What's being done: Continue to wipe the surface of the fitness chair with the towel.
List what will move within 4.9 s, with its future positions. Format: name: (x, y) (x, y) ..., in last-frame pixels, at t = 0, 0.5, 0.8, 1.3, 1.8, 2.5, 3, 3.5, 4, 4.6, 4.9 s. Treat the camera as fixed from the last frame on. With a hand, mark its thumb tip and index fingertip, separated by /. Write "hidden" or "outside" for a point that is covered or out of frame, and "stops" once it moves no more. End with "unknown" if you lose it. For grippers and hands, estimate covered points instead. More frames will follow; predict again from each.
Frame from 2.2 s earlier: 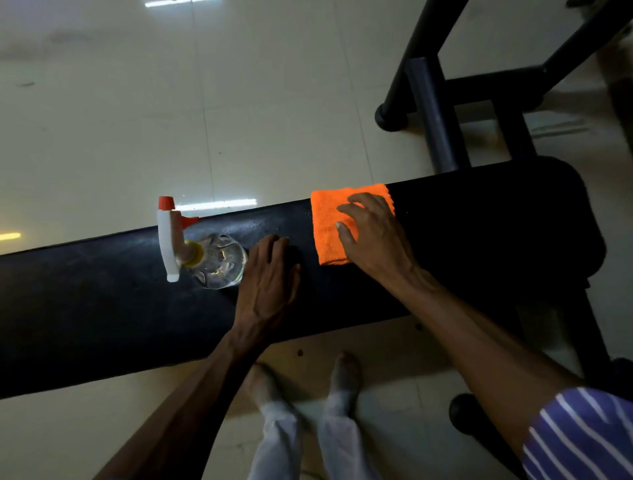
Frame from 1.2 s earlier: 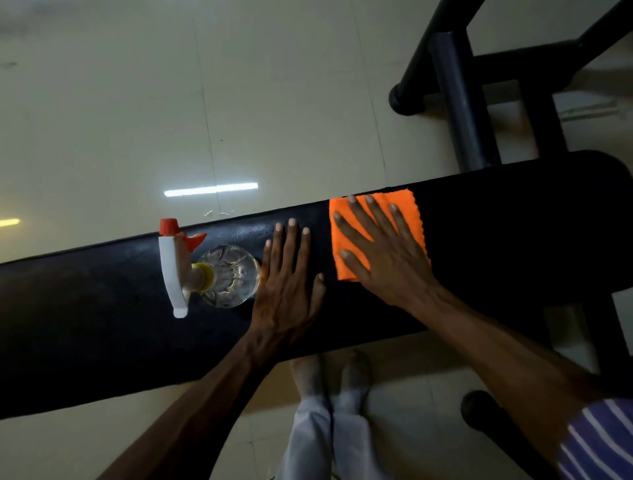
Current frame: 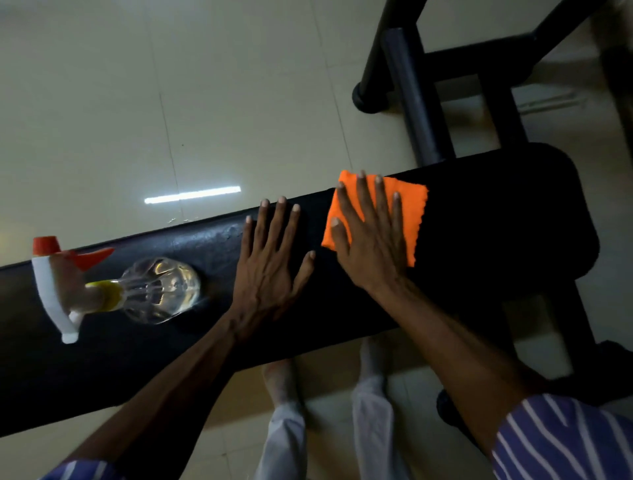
orange towel: (376, 217) (410, 205) (474, 175) (525, 166) (559, 182) (580, 222) (582, 230) (582, 235) (549, 252) (490, 277) (521, 249)
left hand: (309, 252)/(292, 209) (351, 233)/(337, 194) (382, 227)/(371, 187) (442, 206)/(432, 170) (484, 205)/(481, 168) (515, 208)/(523, 171) (516, 208)/(524, 171) (508, 205)/(516, 169) (447, 221)/(453, 185) (418, 227)/(416, 190) (384, 241)/(380, 203)
right hand: (338, 219)/(346, 182) (373, 208)/(377, 174) (445, 177)/(450, 146) (499, 165)/(505, 135) (532, 182)/(545, 151) (558, 218)/(577, 193) (561, 225)/(584, 203) (562, 231)/(589, 211) (517, 243)/(546, 220) (459, 278)/(474, 243) (496, 241)/(520, 217)

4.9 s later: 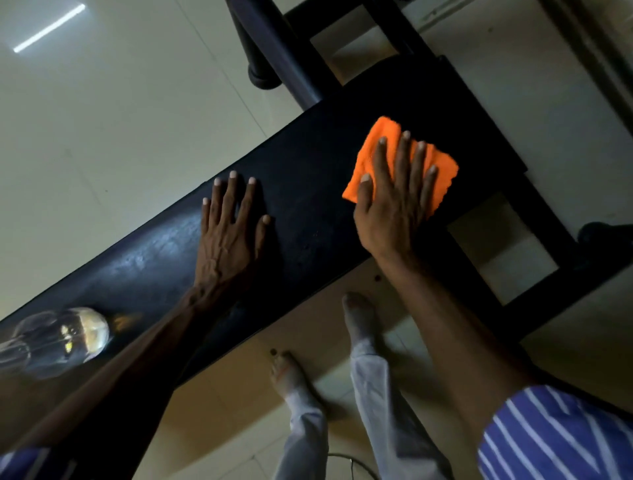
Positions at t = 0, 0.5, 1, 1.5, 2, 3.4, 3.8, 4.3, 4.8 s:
orange towel: (400, 172) (347, 212) (323, 213) (294, 232) (274, 226) (157, 231) (204, 200) (285, 172) (297, 224)
left hand: (264, 215)/(249, 179) (223, 262)/(210, 224) (189, 279)/(176, 240) (174, 296)/(157, 261) (165, 310)/(147, 274) (159, 350)/(137, 320) (172, 336)/(144, 307) (232, 239)/(210, 209) (287, 238)/(263, 236)
right hand: (371, 173)/(388, 139) (314, 214)/(332, 178) (287, 216)/(300, 178) (265, 234)/(277, 196) (247, 230)/(259, 192) (141, 251)/(118, 221) (186, 223)/(169, 191) (268, 195)/(256, 160) (319, 211)/(305, 173)

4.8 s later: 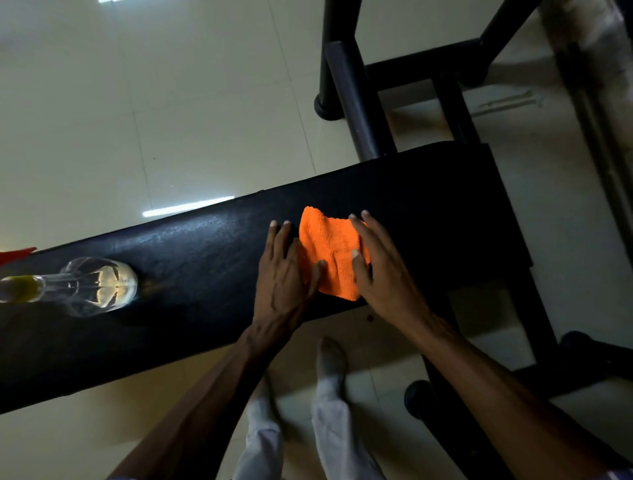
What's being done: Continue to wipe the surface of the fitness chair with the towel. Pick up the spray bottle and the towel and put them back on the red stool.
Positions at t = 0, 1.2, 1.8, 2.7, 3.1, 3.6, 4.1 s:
orange towel: (332, 253) outside outside outside outside outside outside
clear spray bottle: (67, 287) (67, 287) (72, 281) outside outside outside outside
left hand: (319, 263)/(298, 253) outside outside outside outside outside outside
right hand: (355, 250)/(353, 215) (66, 330)/(103, 269) (45, 318)/(84, 265) outside outside outside outside

